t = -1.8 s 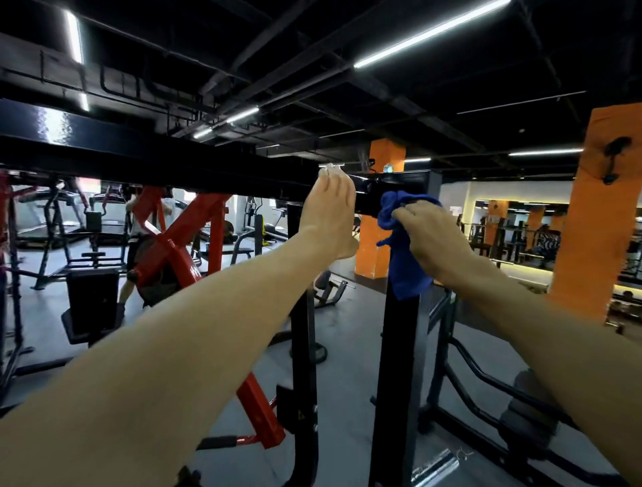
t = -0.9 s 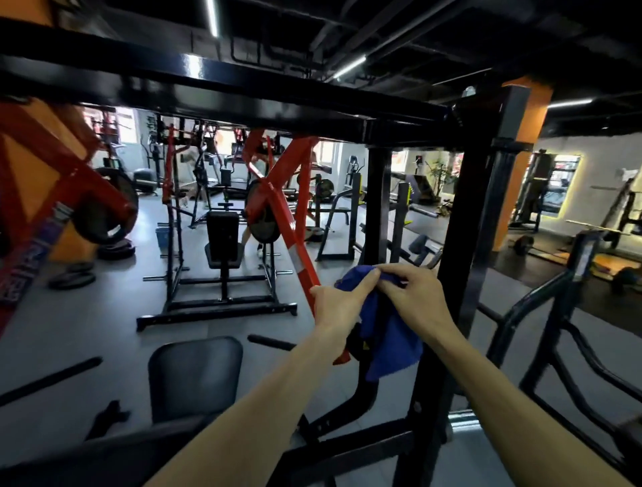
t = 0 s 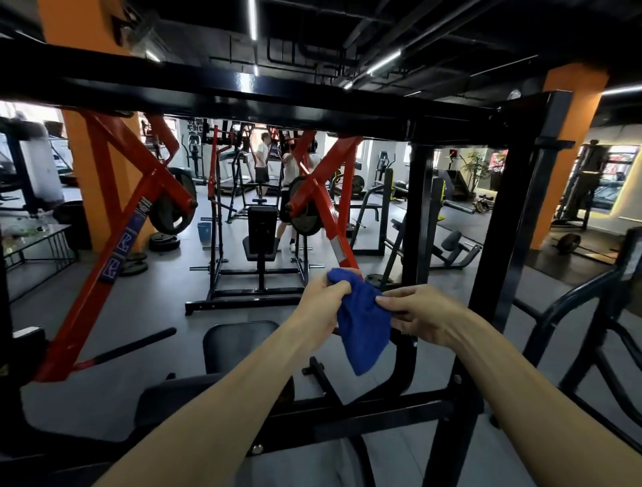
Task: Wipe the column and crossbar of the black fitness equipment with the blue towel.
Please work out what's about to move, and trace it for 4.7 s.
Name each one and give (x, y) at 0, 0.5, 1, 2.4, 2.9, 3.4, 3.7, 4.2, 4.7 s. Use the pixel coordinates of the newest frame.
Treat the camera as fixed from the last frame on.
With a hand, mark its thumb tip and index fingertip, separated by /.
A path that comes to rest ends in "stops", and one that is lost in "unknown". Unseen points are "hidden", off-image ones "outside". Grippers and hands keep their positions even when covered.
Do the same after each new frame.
blue towel: (360, 320) (347, 361) (377, 361) (603, 205) (573, 167) (514, 119) (528, 130) (529, 119) (518, 192)
left hand: (347, 293)/(358, 279) (353, 348)/(341, 331) (354, 314)/(343, 316) (530, 188)/(528, 177) (549, 173)/(556, 170) (497, 118)/(495, 125) (508, 133)/(508, 115) (519, 137)/(514, 133) (514, 188)/(494, 182)
right hand: (375, 303)/(375, 300) (359, 293)/(356, 298) (399, 290)/(399, 298) outside/(637, 163) (602, 139)/(574, 148) (523, 128)/(519, 118) (535, 101)/(542, 89) (528, 86)/(537, 88) (535, 178)/(549, 173)

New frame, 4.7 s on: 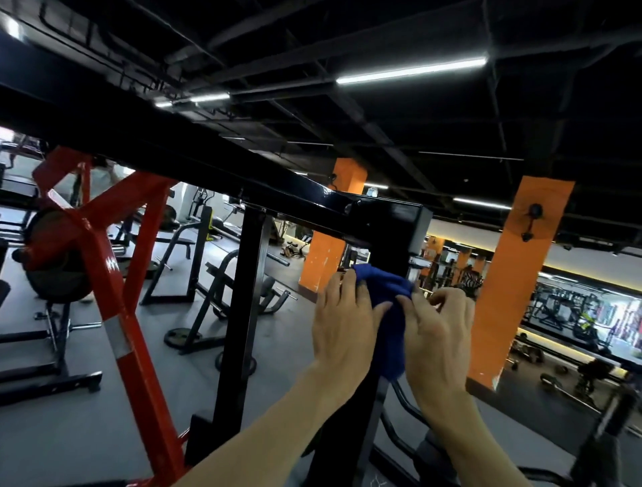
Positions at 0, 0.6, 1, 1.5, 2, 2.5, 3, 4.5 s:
blue towel: (386, 311) (391, 305) (394, 293) (389, 313) (363, 399) (366, 370) (355, 438) outside
left hand: (381, 303)/(356, 289) (400, 330)/(379, 296) (408, 314)/(388, 266) (398, 343)/(381, 283) (353, 421)/(344, 370) (344, 397)/(336, 361) (346, 422)/(338, 400) outside
right hand: (408, 301)/(417, 294) (405, 331)/(408, 308) (403, 296)/(402, 282) (389, 320)/(397, 296) (363, 401)/(389, 362) (368, 367)/(398, 340) (358, 431)/(379, 398) outside

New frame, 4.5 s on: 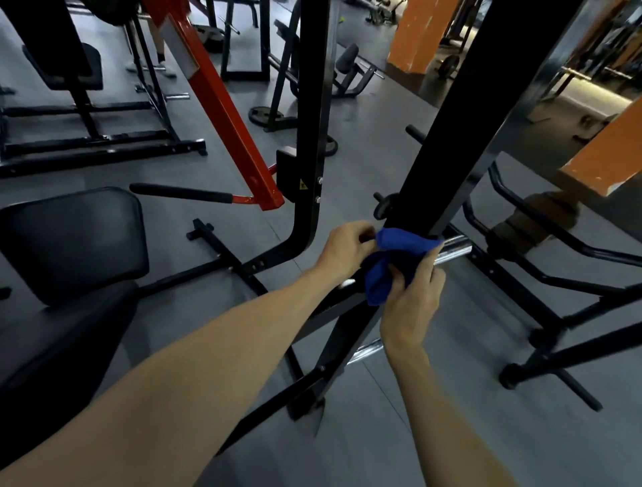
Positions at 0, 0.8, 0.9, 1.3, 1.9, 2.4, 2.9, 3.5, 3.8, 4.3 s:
blue towel: (396, 261) (395, 336) (389, 348) (367, 317) (367, 292) (364, 312) (351, 330) (356, 324) (345, 344) (336, 351)
left hand: (377, 244)/(369, 248) (367, 327)/(369, 326) (360, 341)/(361, 343) (359, 326)/(353, 314) (382, 309)/(358, 278) (375, 321)/(348, 295) (363, 341)/(340, 314) (374, 334)/(344, 305) (359, 357)/(337, 320) (354, 363)/(331, 340)
right hand: (400, 270)/(441, 246) (397, 332)/(417, 318) (391, 347)/(411, 348) (375, 331)/(372, 322) (386, 320)/(381, 303) (387, 324)/(373, 296) (396, 321)/(362, 306) (378, 312)/(349, 296) (371, 318)/(346, 303) (378, 310)/(346, 302)

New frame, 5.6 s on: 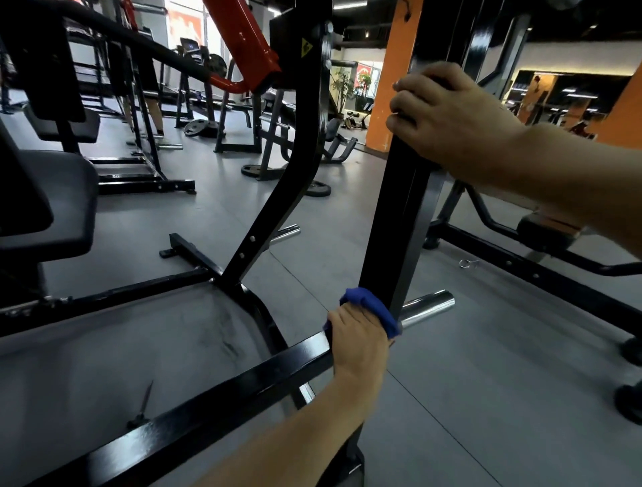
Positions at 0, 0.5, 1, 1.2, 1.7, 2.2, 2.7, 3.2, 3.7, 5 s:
blue towel: (366, 311) (353, 335) (379, 417) (382, 418) (347, 410) (353, 378) (345, 390) (338, 409) (322, 442) (384, 486)
left hand: (375, 336)/(348, 324) (347, 366)/(350, 343) (366, 430)/(359, 404) (383, 443)/(366, 394) (340, 397)/(328, 391) (357, 378)/(348, 365) (372, 402)/(347, 374) (366, 428)/(335, 390) (332, 473)/(322, 434) (358, 484)/(369, 452)
right hand: (445, 122)/(405, 105) (433, 205)/(377, 170) (380, 381)/(399, 404) (371, 413)/(374, 411) (360, 411)/(368, 390) (365, 377)/(360, 358) (381, 404)/(359, 379) (370, 424)/(336, 409) (345, 466)/(325, 445) (401, 476)/(391, 458)

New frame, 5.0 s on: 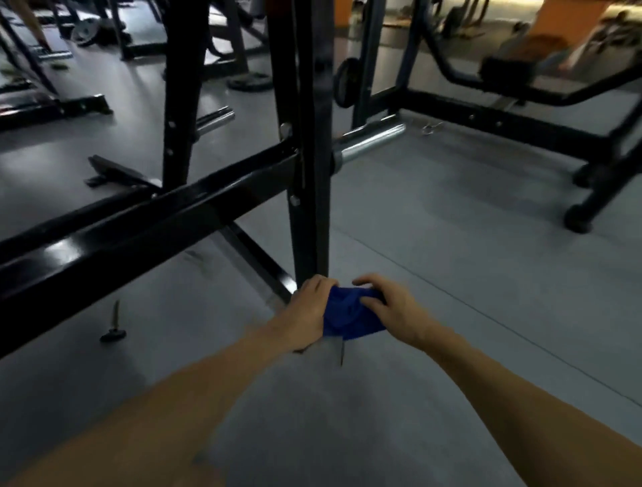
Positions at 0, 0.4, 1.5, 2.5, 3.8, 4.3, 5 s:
blue towel: (351, 312) (387, 252) outside hidden hidden hidden hidden
left hand: (327, 318)/(335, 291) (356, 235)/(363, 221) outside unknown
right hand: (365, 298)/(354, 287) (396, 238)/(386, 221) outside unknown

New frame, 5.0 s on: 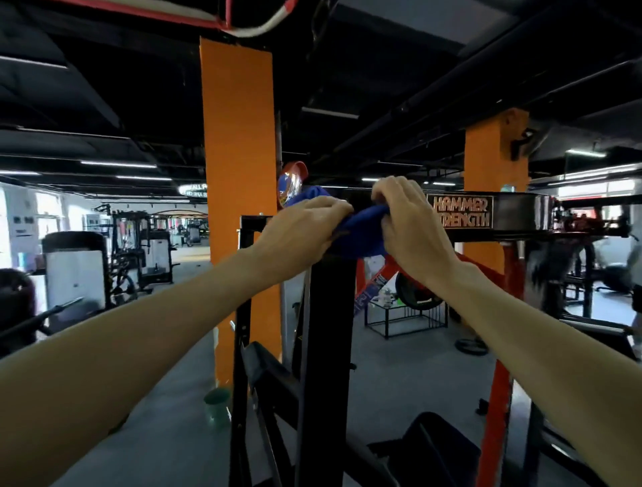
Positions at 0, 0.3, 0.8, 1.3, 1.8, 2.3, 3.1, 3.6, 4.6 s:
blue towel: (351, 227) (356, 233) (339, 221) (359, 211) (356, 207) (346, 199) (423, 213) (440, 202) (507, 215)
left hand: (343, 230)/(348, 210) (337, 238)/(344, 227) (316, 247)/(302, 202) (354, 268)/(337, 184) (357, 255)/(333, 186) (355, 260)/(328, 176) (412, 260)/(388, 180) (441, 253)/(422, 178) (514, 253)/(500, 187)
right hand: (390, 210)/(376, 202) (372, 236)/(369, 218) (312, 227)/(326, 199) (361, 221)/(358, 203) (344, 232)/(343, 230) (335, 227)/(336, 214) (444, 240)/(442, 222) (443, 231)/(446, 213) (510, 238)/(514, 204)

